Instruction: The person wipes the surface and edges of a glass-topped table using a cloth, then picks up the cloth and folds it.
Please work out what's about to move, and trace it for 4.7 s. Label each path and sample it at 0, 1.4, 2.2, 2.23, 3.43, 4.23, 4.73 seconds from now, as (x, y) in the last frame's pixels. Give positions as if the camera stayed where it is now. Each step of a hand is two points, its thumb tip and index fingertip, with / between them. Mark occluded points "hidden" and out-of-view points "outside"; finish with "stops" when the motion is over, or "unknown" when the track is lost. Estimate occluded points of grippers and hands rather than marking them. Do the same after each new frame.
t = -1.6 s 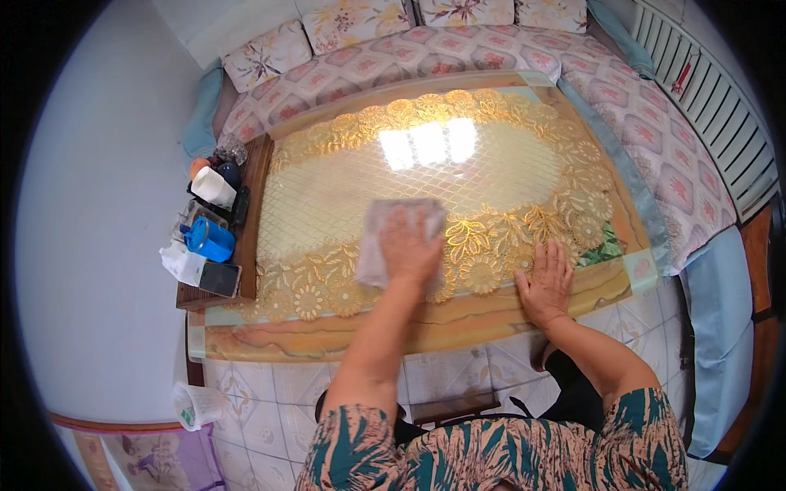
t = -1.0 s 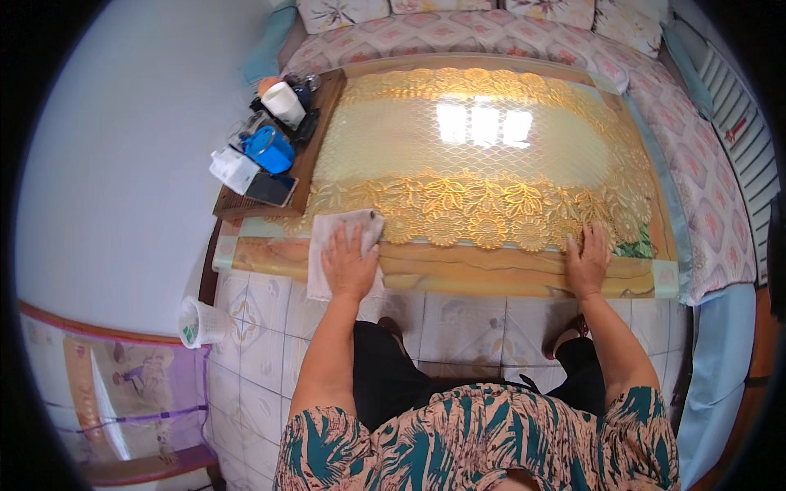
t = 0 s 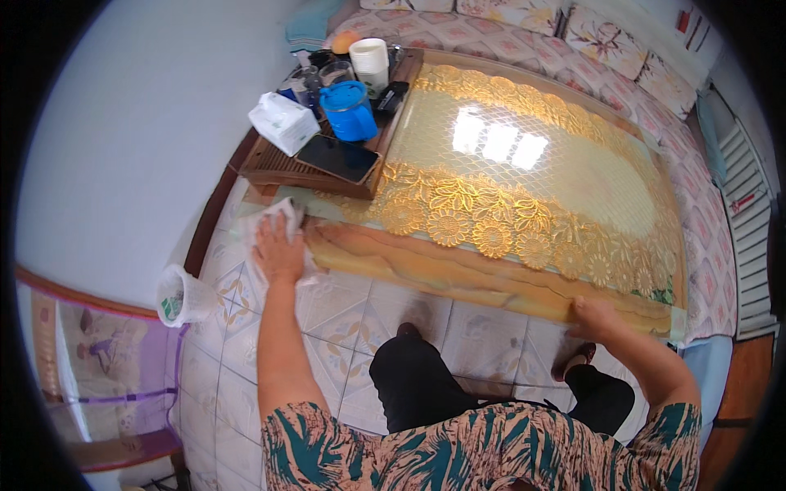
pale gray cleaning cloth: (281, 243) (507, 271) (577, 281) (580, 283) (666, 315) (615, 224) (672, 296)
left hand: (300, 234)/(279, 214) (525, 272)/(513, 236) (527, 289)/(516, 261) (523, 283)/(512, 256) (510, 251)/(495, 224) (504, 256)/(493, 226) (505, 257)/(494, 228)
right hand: (568, 338)/(578, 308) (543, 343)/(547, 327) (601, 303)/(602, 300) (604, 304)/(608, 300) (650, 305)/(664, 293) (595, 225)/(601, 206) (657, 288)/(671, 275)

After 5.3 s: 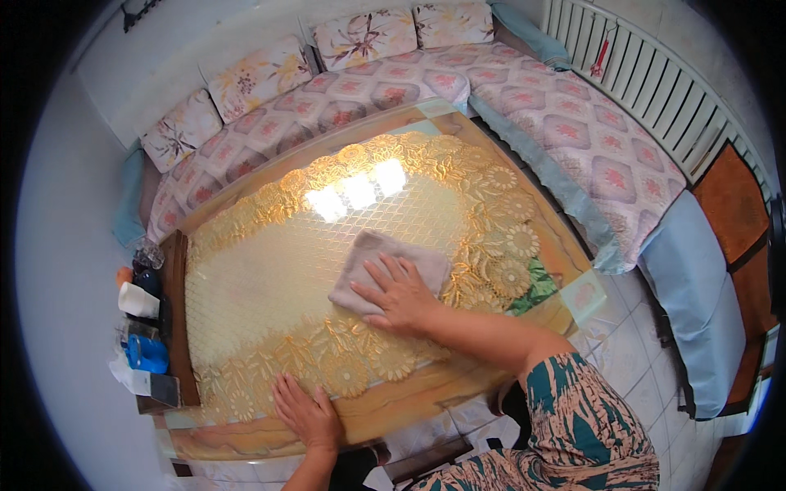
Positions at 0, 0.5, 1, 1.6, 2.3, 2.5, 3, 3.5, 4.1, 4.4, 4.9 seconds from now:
pale gray cleaning cloth: (389, 276) (418, 176) (520, 205) (530, 312) (413, 292) (442, 249) (574, 282) (416, 381) (399, 308) (544, 284) (404, 358)
left hand: (317, 392)/(285, 377) (315, 402)/(284, 386) (313, 397)/(283, 381) (316, 378)/(285, 367) (317, 382)/(285, 371) (315, 386)/(284, 373) (318, 384)/(286, 370) (313, 377)/(287, 364) (282, 395)/(256, 382) stops
right hand: (368, 318)/(357, 282) (391, 196)/(394, 170) (494, 217)/(500, 189) (494, 339)/(504, 305) (383, 326)/(379, 288) (410, 275)/(414, 240) (543, 286)/(555, 257) (387, 419)/(383, 385) (370, 341)/(370, 305) (507, 295)/(519, 264) (379, 400)/(371, 364)

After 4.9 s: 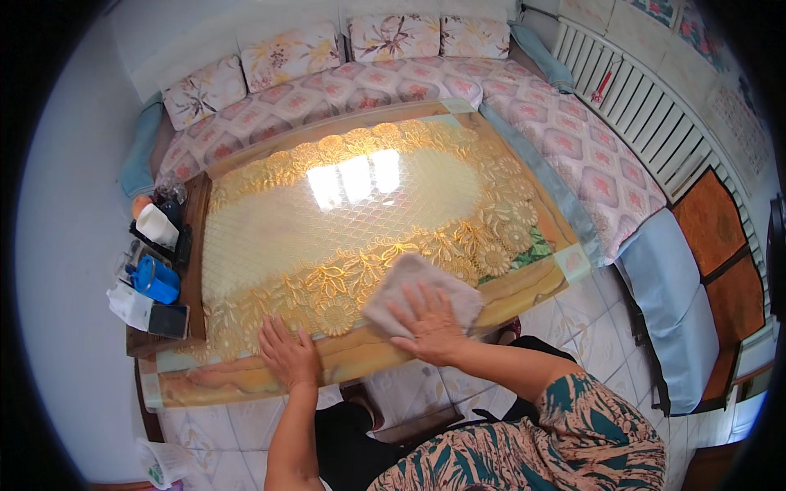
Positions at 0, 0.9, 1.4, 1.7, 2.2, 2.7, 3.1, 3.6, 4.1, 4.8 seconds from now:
pale gray cleaning cloth: (421, 301) (410, 181) (489, 221) (369, 287) (357, 310) (357, 310) (358, 315) (354, 310) stops
left hand: (299, 332)/(274, 318) (297, 347)/(272, 328) (300, 339)/(274, 323) (301, 333)/(276, 320) (302, 329)/(276, 317) (320, 299)/(306, 279) (329, 273)/(328, 266) (348, 268)/(340, 245) (391, 329)/(380, 300) (367, 310)/(369, 311)
right hand: (397, 337)/(394, 301) (388, 197)/(393, 173) (453, 228)/(465, 202) (337, 319)/(346, 278) (474, 278)/(493, 251) (470, 283)/(490, 255) stops

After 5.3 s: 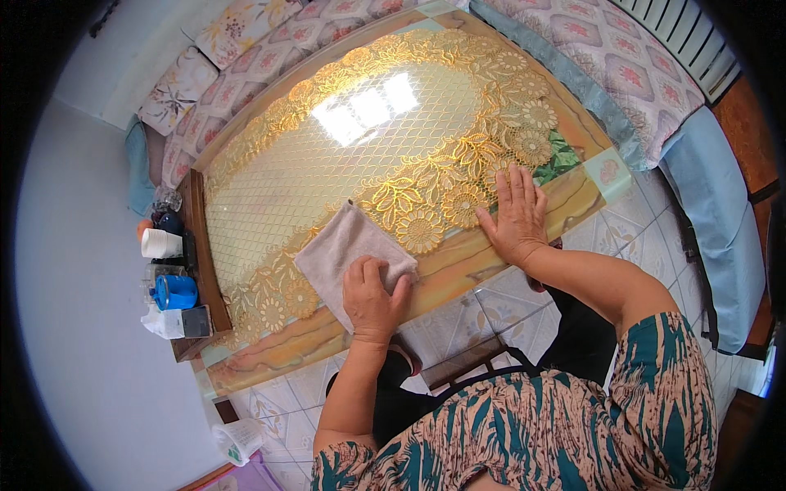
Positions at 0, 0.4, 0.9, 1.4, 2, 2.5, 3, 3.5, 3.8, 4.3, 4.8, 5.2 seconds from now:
pale gray cleaning cloth: (355, 264) (354, 261) (361, 267) (360, 268) (358, 263) (395, 262) (332, 267) (368, 234) (338, 239) (358, 245) (399, 165) (256, 230)
left hand: (395, 275)/(382, 266) (371, 275)/(366, 267) (368, 256)/(361, 238) (345, 221)/(342, 211) (352, 228)/(338, 216) (425, 251)/(403, 214) (373, 263)/(335, 236) (426, 228)/(394, 191) (373, 260)/(349, 229) (379, 266)/(373, 243) (423, 190)/(418, 158) (272, 240)/(257, 220)

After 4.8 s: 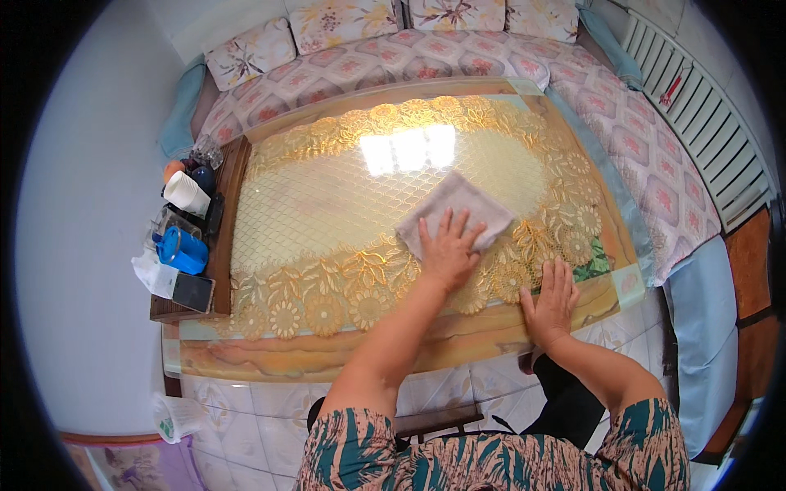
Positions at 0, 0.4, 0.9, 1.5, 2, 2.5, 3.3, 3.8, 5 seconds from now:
pale gray cleaning cloth: (454, 222) (291, 227) (277, 308) (298, 324) (297, 317) (492, 281) (233, 345) (180, 344) (264, 342)
left hand: (472, 254)/(477, 223) (302, 244)/(294, 218) (296, 334)/(282, 305) (316, 342)/(303, 322) (316, 327)/(300, 300) (501, 301)/(508, 273) (246, 360)/(229, 346) (191, 348)/(181, 348) (287, 349)/(263, 328)
right hand: (525, 293)/(550, 263) (525, 294)/(549, 264) (522, 285)/(546, 257) (493, 348)/(498, 332) (500, 355)/(502, 334) (503, 360)/(509, 339) (514, 349)/(520, 326) (519, 354)/(527, 326) (499, 346)/(504, 329)

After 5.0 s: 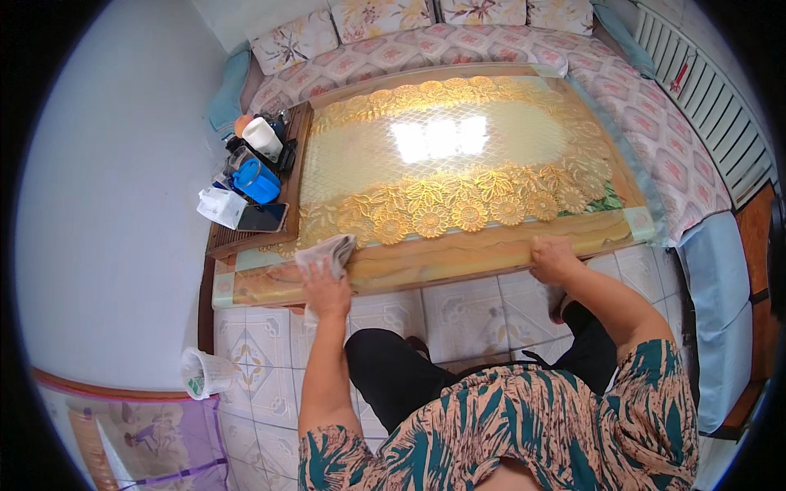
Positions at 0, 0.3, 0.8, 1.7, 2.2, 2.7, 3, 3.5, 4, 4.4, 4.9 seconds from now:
pale gray cleaning cloth: (324, 269) (426, 256) (354, 262) (504, 281) (494, 229) (497, 225) (501, 225) (615, 223) (489, 230) (636, 220) (468, 229)
left hand: (345, 275)/(325, 256) (427, 271)/(422, 240) (381, 263)/(360, 245) (479, 282)/(484, 273) (442, 240)/(429, 217) (400, 242)/(383, 228) (396, 246)/(380, 232) (395, 246)/(381, 231) (388, 248)/(374, 232) stops
right hand: (535, 270)/(538, 255) (523, 322)/(530, 310) (553, 350)/(556, 348) (526, 285)/(519, 271) (531, 232)/(543, 211) (465, 265)/(481, 226) (485, 253)/(483, 226) (603, 226)/(608, 213) (476, 247)/(472, 228) (622, 219)/(627, 204) (458, 246)/(452, 227)

